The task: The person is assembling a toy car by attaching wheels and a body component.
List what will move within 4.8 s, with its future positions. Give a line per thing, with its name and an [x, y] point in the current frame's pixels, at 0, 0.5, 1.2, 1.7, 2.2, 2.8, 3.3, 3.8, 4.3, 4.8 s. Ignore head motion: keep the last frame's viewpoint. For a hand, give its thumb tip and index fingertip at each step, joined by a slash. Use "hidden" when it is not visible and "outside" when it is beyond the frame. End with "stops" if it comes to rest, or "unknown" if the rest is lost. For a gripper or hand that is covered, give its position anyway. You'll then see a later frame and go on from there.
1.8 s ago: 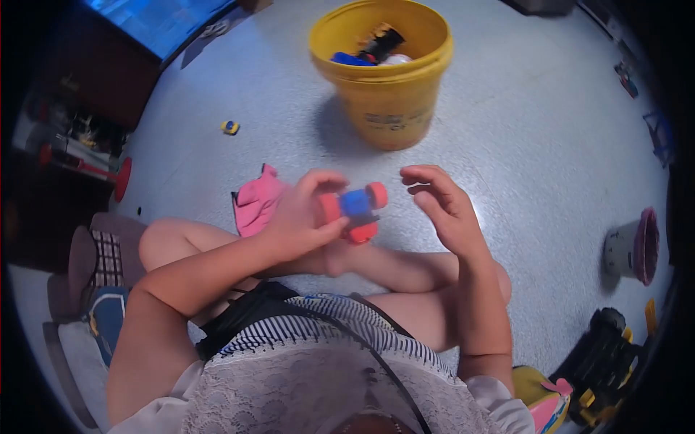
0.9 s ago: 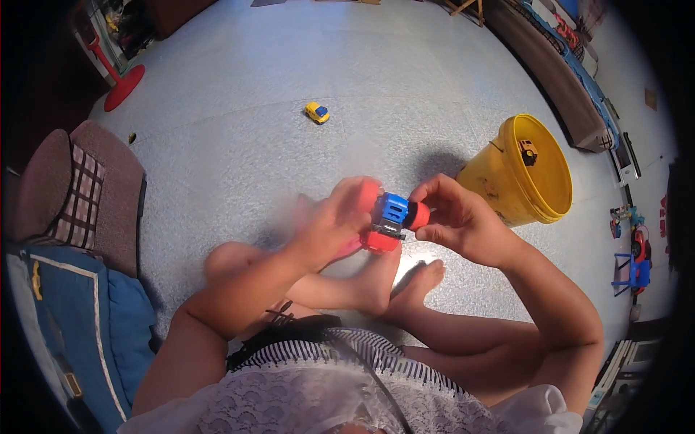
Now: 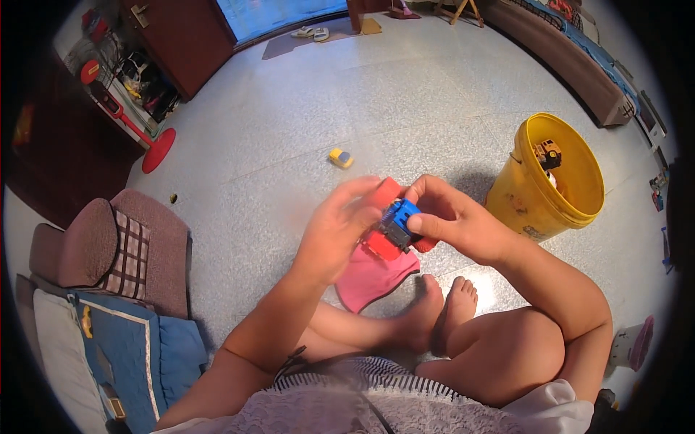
red and blue toy monster truck: [395, 222] [417, 230] [421, 234] [417, 232] [419, 244] [412, 257] [404, 249] [416, 251] stops
left hand: [375, 209]/[374, 180] [395, 220]/[392, 193] [400, 226]/[405, 223] [395, 224]/[396, 216] [387, 219]/[393, 217] [388, 223]/[408, 226] [387, 216]/[401, 219] [380, 211]/[386, 211] [399, 249]/[396, 227] [394, 243]/[393, 230]
right hand: [408, 222]/[409, 213] [434, 228]/[432, 218] [436, 232]/[434, 220] [432, 226]/[429, 218] [435, 228]/[426, 229] [431, 237]/[421, 238] [410, 287]/[403, 217] [421, 283]/[409, 215] [424, 281]/[404, 204] [423, 275]/[405, 206]

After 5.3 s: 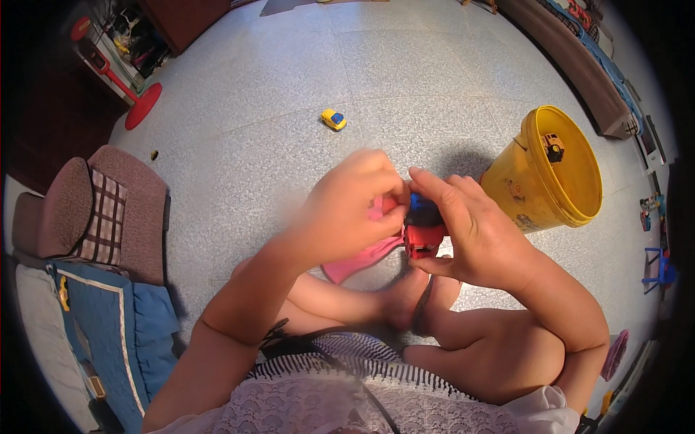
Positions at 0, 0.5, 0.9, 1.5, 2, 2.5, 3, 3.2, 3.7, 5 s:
red and blue toy monster truck: [420, 222] [421, 218] [425, 217] [422, 220] [417, 225] [424, 208] [420, 191] [419, 191] [425, 192] [419, 197]
left hand: [395, 211]/[394, 205] [395, 217]/[403, 196] [397, 213]/[402, 193] [386, 207]/[398, 196] [386, 216]/[389, 211] [381, 222]/[377, 212] [393, 199]/[398, 199] [390, 194]/[385, 182] [399, 191]/[405, 171] [395, 189]/[404, 175]
right hand: [421, 253]/[416, 174] [421, 253]/[420, 164] [425, 241]/[421, 166] [424, 245]/[419, 168] [413, 261]/[413, 170] [427, 241]/[429, 158] [418, 219]/[425, 148] [415, 222]/[428, 150] [418, 237]/[440, 140] [412, 240]/[427, 146]

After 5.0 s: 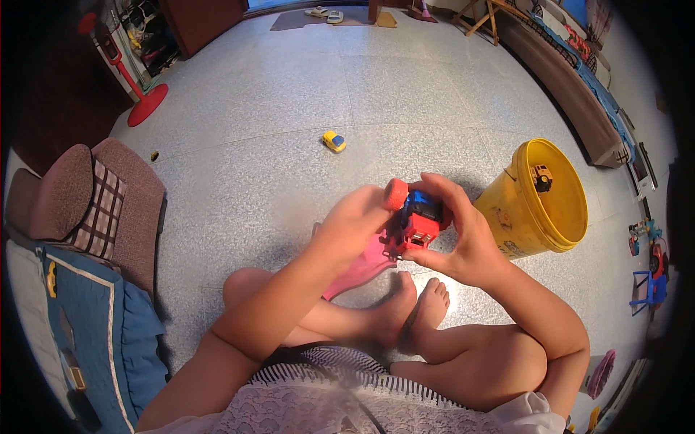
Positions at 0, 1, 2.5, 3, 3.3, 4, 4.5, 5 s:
red and blue toy monster truck: [416, 219] [412, 214] [397, 238] [400, 252] [405, 252] [402, 242] [400, 250] [401, 254]
left hand: [395, 211]/[403, 199] [384, 230]/[374, 209] [405, 249]/[390, 220] [407, 254]/[399, 232] [410, 243]/[410, 231] [406, 241]/[396, 225] [401, 246]/[396, 228] [397, 243]/[414, 225]
right hand: [407, 258]/[427, 174] [410, 244]/[420, 205] [418, 240]/[417, 227] [424, 243]/[422, 234] [431, 240]/[431, 231] [424, 235]/[416, 220] [423, 244]/[418, 226] [424, 239]/[420, 227]

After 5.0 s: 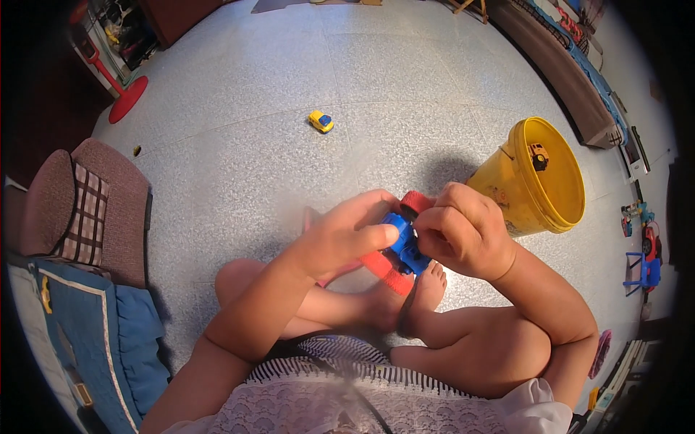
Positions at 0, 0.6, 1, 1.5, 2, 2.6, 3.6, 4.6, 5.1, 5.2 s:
red and blue toy monster truck: [400, 241] [402, 224] [395, 216] [397, 217] [390, 215] [392, 216] [399, 238] [390, 234] [391, 239] [392, 242]
left hand: [395, 231]/[411, 208] [390, 199]/[400, 189] [381, 195]/[385, 177] [385, 196]/[387, 180] [384, 194]/[381, 179] [381, 194]/[380, 180] [406, 252]/[388, 209] [388, 233]/[380, 202] [383, 218]/[388, 204] [381, 218]/[390, 208]
right hand: [424, 224]/[420, 212] [430, 204]/[425, 198] [422, 209]/[417, 199] [422, 207]/[423, 202] [425, 205]/[427, 204] [423, 209]/[424, 198] [417, 215]/[419, 205] [423, 218]/[424, 212] [426, 219]/[427, 216] [425, 220]/[426, 218]

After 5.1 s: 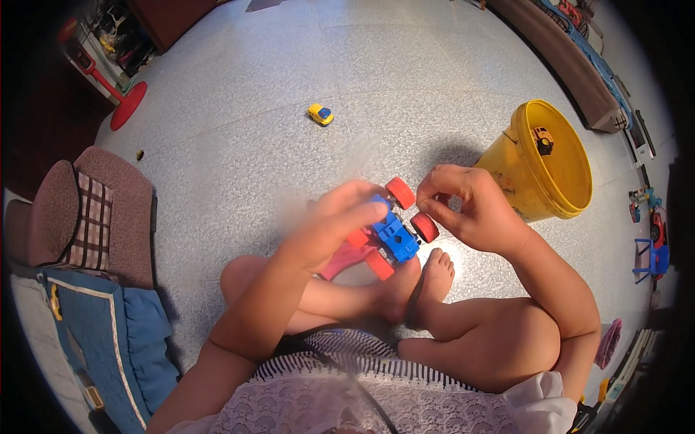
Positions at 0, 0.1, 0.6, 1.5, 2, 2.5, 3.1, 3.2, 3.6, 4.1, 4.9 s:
red and blue toy monster truck: [391, 229] [392, 233] [383, 225] [386, 227] [384, 225] [381, 211] [386, 217] [382, 214] [377, 207] [381, 205] [368, 190]
left hand: [381, 208]/[388, 194] [379, 208]/[390, 197] [370, 198]/[386, 193] [387, 224]/[379, 200] [385, 226]/[376, 196] [392, 220]/[377, 182] [384, 210]/[374, 187] [379, 205]/[367, 182] [377, 197]/[359, 177] [378, 198]/[362, 175] [373, 201]/[360, 161]
right hand: [426, 208]/[428, 204] [425, 209]/[426, 206] [435, 208]/[434, 207] [430, 199]/[435, 205] [420, 200]/[422, 196] [411, 216]/[399, 196] [421, 223]/[417, 211] [430, 233]/[423, 222] [417, 207]/[412, 196] [410, 204]/[412, 196] [418, 223]/[420, 218]

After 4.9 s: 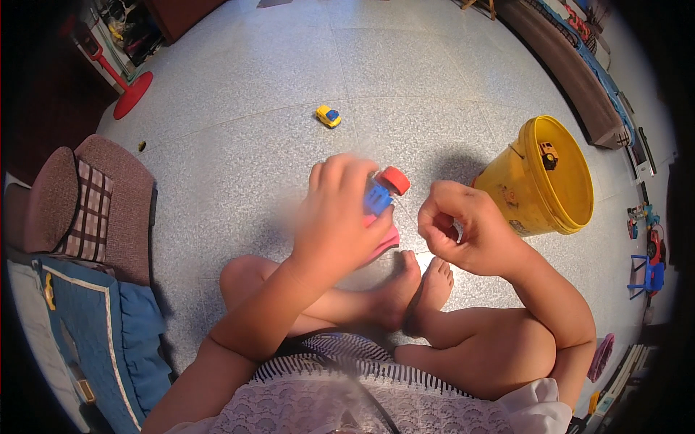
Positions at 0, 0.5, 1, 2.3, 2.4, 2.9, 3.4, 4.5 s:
red and blue toy monster truck: [379, 197] [398, 222] [386, 212] [390, 233] [383, 221] [375, 218] [383, 225] [377, 211]
left hand: [383, 209]/[373, 168] [391, 238]/[406, 196] [384, 224]/[373, 180] [387, 241]/[390, 196] [378, 219]/[374, 180] [367, 200]/[371, 186] [380, 240]/[380, 194] [377, 208]/[369, 184]
right hand: [427, 233]/[430, 229] [447, 187]/[454, 185] [441, 202]/[446, 197] [438, 203]/[442, 200] [440, 207]/[443, 203] [451, 204]/[457, 199] [453, 206]/[459, 204] [438, 234]/[445, 234]

